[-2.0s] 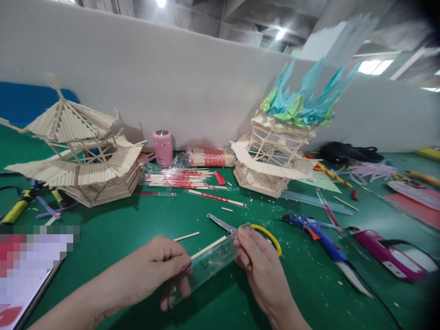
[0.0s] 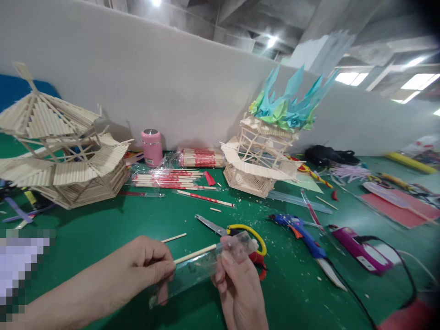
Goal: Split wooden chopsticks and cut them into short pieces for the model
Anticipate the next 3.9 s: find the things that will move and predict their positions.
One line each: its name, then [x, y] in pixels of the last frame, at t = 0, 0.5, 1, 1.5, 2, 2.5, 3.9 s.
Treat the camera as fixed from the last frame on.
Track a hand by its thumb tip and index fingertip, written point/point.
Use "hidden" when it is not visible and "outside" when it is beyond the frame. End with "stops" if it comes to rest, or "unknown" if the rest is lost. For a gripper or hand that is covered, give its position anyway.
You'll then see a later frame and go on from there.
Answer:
short wooden chopstick piece: [191, 256] [193, 258] [189, 257] [185, 262] [184, 267] [185, 264] [185, 258]
left hand: [180, 267]/[170, 295] [184, 262]/[175, 300] [181, 264]/[172, 294] [177, 269]/[167, 302] [187, 267]/[178, 294] [196, 255]/[179, 288] [196, 257]/[187, 286]
right hand: [226, 248]/[222, 243] [216, 248]/[207, 247] [222, 251]/[205, 242] [229, 253]/[210, 243] [223, 253]/[202, 251] [222, 254]/[203, 250] [215, 248]/[201, 262]

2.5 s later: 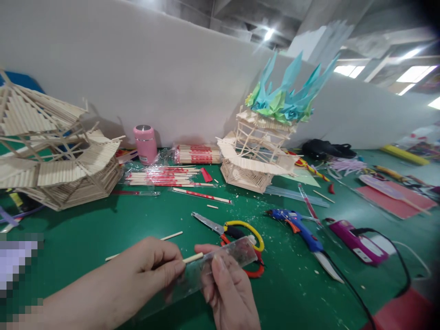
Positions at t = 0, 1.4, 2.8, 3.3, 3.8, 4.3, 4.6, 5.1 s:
clear plastic ruler: [196, 279] [197, 265] [192, 281] [193, 281] [193, 282] [194, 282] [178, 296] [173, 305]
short wooden chopstick piece: [177, 265] [178, 260] [164, 275] [167, 274] [167, 275] [165, 275] [163, 283] [157, 291]
left hand: [189, 256]/[171, 290] [189, 258]/[180, 288] [180, 273]/[162, 301] [183, 271]/[163, 301] [179, 275]/[160, 304] [178, 274]/[160, 300] [177, 284]/[158, 312] [169, 290]/[152, 322]
right hand: [216, 254]/[197, 250] [210, 247]/[196, 262] [209, 286]/[203, 264] [211, 286]/[205, 261] [211, 294]/[207, 260] [217, 292]/[209, 235] [192, 295]/[194, 289] [197, 293]/[188, 307]

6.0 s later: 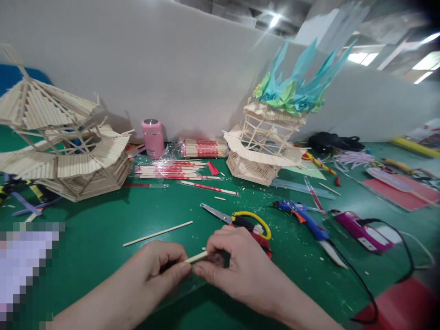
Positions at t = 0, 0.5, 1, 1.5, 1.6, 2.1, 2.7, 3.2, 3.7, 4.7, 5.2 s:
clear plastic ruler: [192, 279] [193, 279] [193, 279] [192, 279] [193, 279] [191, 282] [192, 280] [192, 272] [196, 259] [198, 254] [196, 255]
short wooden chopstick piece: [183, 264] [183, 265] [182, 265] [177, 267] [178, 268] [175, 269] [176, 267] [176, 258] [177, 251] stops
left hand: [197, 263]/[178, 290] [196, 261]/[178, 287] [196, 264]/[177, 290] [191, 264]/[178, 288] [190, 264]/[178, 291] [183, 264]/[178, 288] [188, 261]/[179, 288] [188, 254]/[179, 280] [186, 251]/[178, 277] [188, 245]/[178, 273] [190, 247]/[180, 275]
right hand: [195, 269]/[213, 273] [199, 272]/[212, 275] [205, 271]/[208, 275] [218, 268]/[200, 261] [216, 270]/[200, 264] [209, 268]/[195, 263] [205, 257]/[196, 262] [212, 255]/[201, 236] [192, 299]/[184, 258] unknown

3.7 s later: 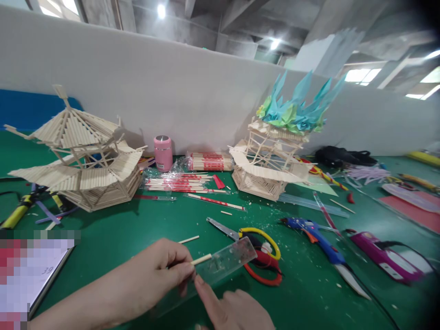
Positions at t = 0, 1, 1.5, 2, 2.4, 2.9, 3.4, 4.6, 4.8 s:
left hand: [195, 266]/[187, 293] [197, 261]/[187, 289] [199, 263]/[188, 292] [198, 262]/[189, 291] [196, 260]/[189, 291] [195, 259]/[183, 287] [198, 262]/[185, 285] [197, 258]/[186, 280] [198, 259]/[187, 281]

